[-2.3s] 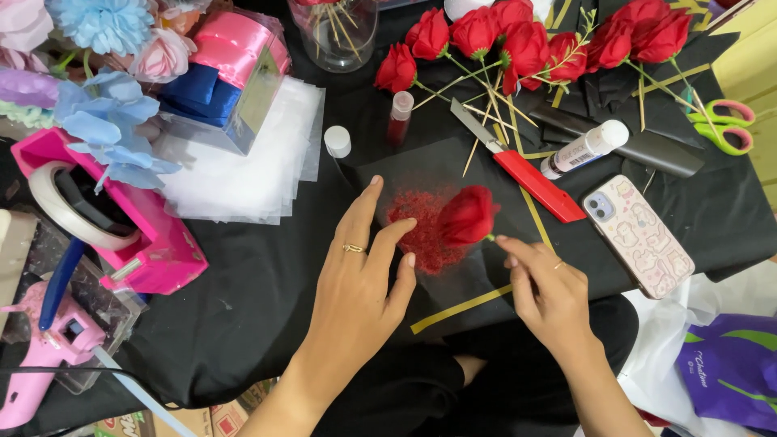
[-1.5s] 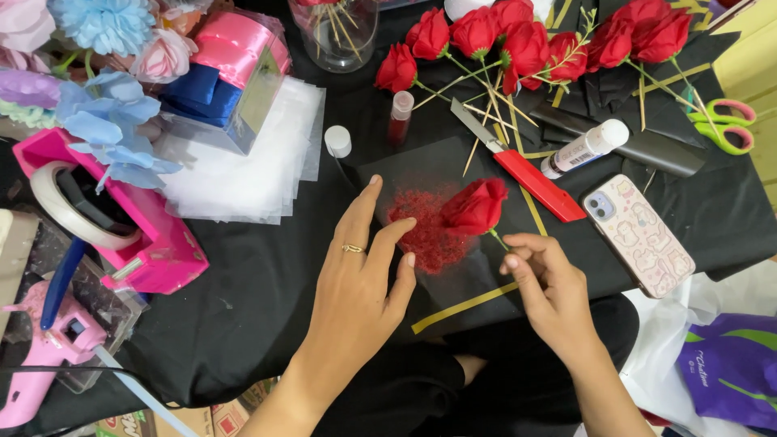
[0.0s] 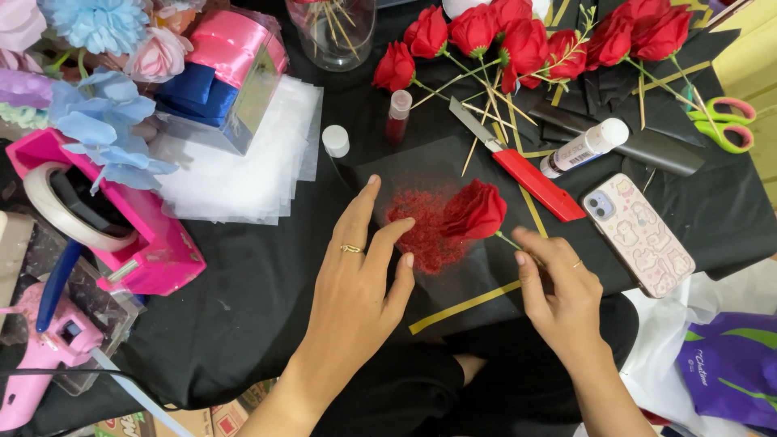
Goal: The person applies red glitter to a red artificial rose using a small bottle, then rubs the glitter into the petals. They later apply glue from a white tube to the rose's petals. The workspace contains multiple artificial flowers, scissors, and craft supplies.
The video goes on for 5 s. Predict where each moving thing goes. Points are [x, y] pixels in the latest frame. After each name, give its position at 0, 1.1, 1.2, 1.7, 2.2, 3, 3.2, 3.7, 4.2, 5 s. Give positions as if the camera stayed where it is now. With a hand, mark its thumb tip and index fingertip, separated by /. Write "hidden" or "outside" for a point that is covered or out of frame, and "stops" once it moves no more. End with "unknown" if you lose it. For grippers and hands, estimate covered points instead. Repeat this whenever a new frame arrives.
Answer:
red artificial rose: [476, 211] [488, 210] [494, 216] [549, 307] [517, 250] [486, 213] [479, 217] [478, 219] [482, 219] [485, 211]
right hand: [522, 255]/[518, 237] [526, 256]/[520, 232] [529, 255]/[518, 245] [536, 250]/[521, 256] [526, 260]/[527, 224] [538, 257]/[549, 226] [531, 255]/[524, 237] [531, 260]/[537, 225] [535, 258]/[529, 231] [536, 252]/[543, 217]

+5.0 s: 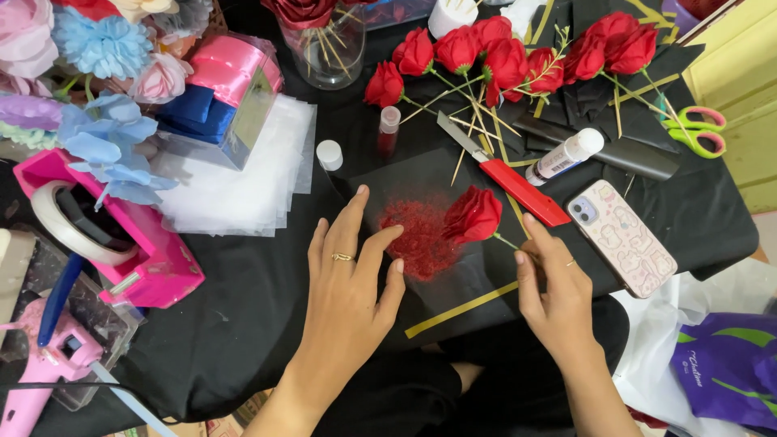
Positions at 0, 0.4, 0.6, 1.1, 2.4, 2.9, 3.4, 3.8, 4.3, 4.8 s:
red artificial rose: [474, 216] [487, 209] [487, 209] [490, 236] outside [648, 6] outside stops
left hand: [396, 259]/[400, 233] [388, 265]/[391, 227] [387, 267]/[389, 229] [384, 269]/[387, 230] [375, 252]/[373, 222] [379, 256]/[380, 229] [383, 260]/[388, 231] [379, 252]/[383, 223] [382, 258]/[386, 227] [378, 261]/[384, 227]
right hand: [524, 255]/[528, 221] [532, 252]/[527, 228] [531, 254]/[531, 230] [529, 254]/[523, 253] [688, 33]/[686, 32] [659, 53]/[654, 57] [696, 15]/[687, 7] [509, 72]/[498, 60] [480, 69]/[479, 65] [587, 25]/[591, 16]

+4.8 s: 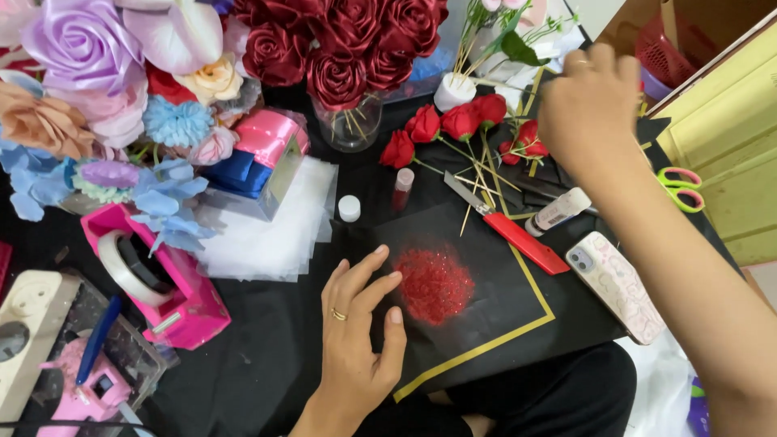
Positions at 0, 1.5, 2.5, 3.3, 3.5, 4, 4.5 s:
red artificial rose: hidden [482, 291] [473, 283] [453, 293] [458, 293] [448, 303] [429, 328]
left hand: [392, 308]/[397, 277] [439, 325]/[450, 301] [420, 313]/[420, 320] [420, 322]/[413, 310] [429, 328]/[420, 307] [472, 359]/[458, 337] [472, 365]/[458, 343]
right hand: [563, 108]/[565, 101] [479, 331]/[470, 323] [477, 333]/[482, 313] [464, 335]/[481, 289] [467, 334]/[488, 288] [451, 348]/[479, 317] [436, 361]/[446, 345]

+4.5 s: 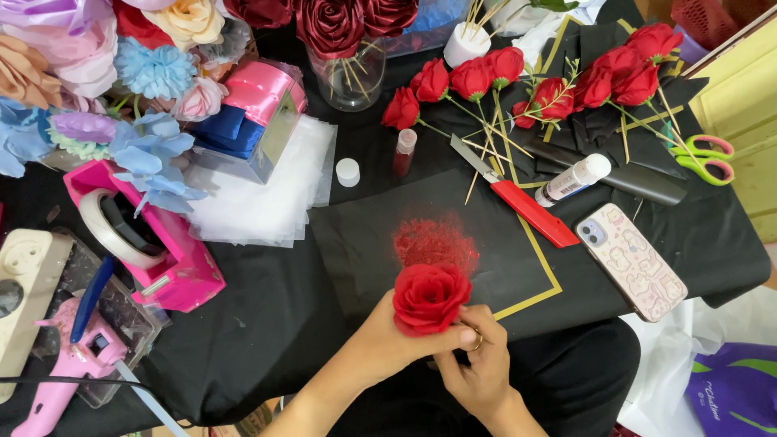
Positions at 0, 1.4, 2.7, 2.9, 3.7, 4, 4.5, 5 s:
red artificial rose: [430, 299] [446, 304] [468, 329] [473, 335] [473, 333] [470, 329] [469, 330] [462, 334]
white glue stick with blue label: [573, 180] [573, 180] [577, 304] [591, 311] [542, 296] [523, 310] [524, 301] [506, 321]
left hand: [473, 339]/[460, 316] [482, 346]/[475, 283] [499, 366]/[487, 325] [504, 370]/[490, 332] [494, 354]/[463, 348] [499, 364]/[488, 329] [483, 353]/[466, 352] [490, 358]/[484, 334]
right hand: [436, 332]/[447, 317] [592, 212]/[628, 187] [580, 338]/[611, 274] [587, 340]/[626, 292] [528, 261]/[548, 259] [511, 289]/[520, 270] [490, 289]/[500, 287] [485, 324]/[487, 305]

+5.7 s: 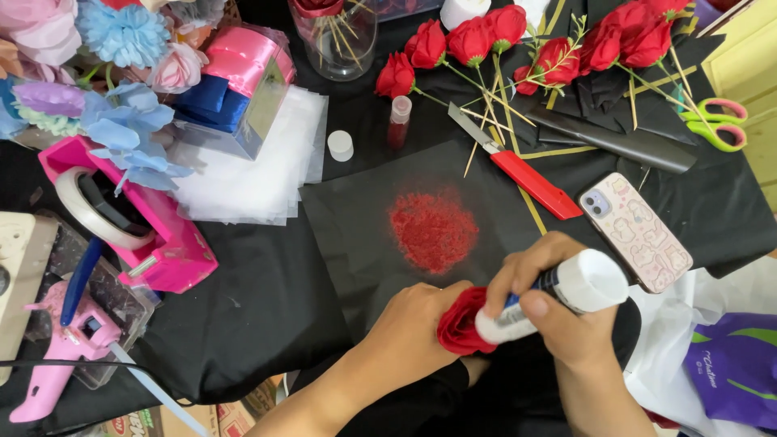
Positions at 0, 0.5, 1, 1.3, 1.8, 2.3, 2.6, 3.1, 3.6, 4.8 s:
white glue stick with blue label: [549, 300] [543, 287] [537, 297] [547, 311] [549, 299] [546, 300] [541, 333] [544, 337] [541, 339] [559, 370]
left hand: [479, 362]/[474, 327] [491, 334]/[470, 324] [483, 332]/[477, 315] [474, 332]/[464, 322] [488, 338]/[467, 326] [494, 339]/[465, 332] [483, 337]/[466, 327] [483, 354]/[469, 327] [484, 343]/[470, 326] [482, 338]/[468, 327]
right hand: [524, 298]/[519, 286] [509, 275]/[516, 272] [507, 296]/[516, 276] [517, 311]/[516, 305] [511, 292]/[518, 287] [505, 292]/[517, 285] [508, 341]/[501, 323] [510, 350]/[508, 330] [503, 350]/[506, 333] [538, 388]/[526, 356]

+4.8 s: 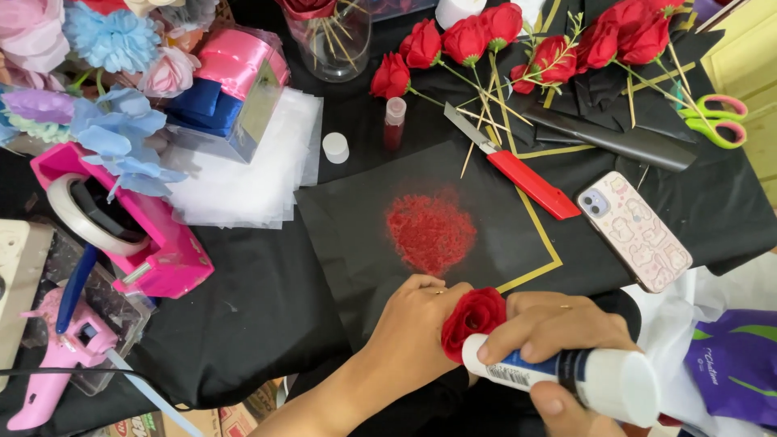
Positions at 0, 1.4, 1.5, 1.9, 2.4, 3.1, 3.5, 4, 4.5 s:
white glue stick with blue label: [559, 370] [604, 363] [560, 382] [606, 365] [597, 322] [610, 349] [596, 324] [561, 366] [553, 371]
left hand: [482, 336]/[468, 326] [479, 351]/[484, 312] [487, 330]/[480, 324] [489, 336]/[489, 304] [496, 332]/[490, 306] [494, 330]/[479, 314] [495, 330]/[483, 309] [488, 334]/[492, 312] [482, 327]/[486, 312]
right hand: [537, 388]/[525, 356] [625, 368]/[597, 344] [548, 387]/[535, 362] [633, 371]/[605, 344] [589, 304]/[591, 299] [620, 349]/[609, 326] [584, 311]/[578, 302] [540, 365]/[534, 345] [535, 380]/[529, 353]

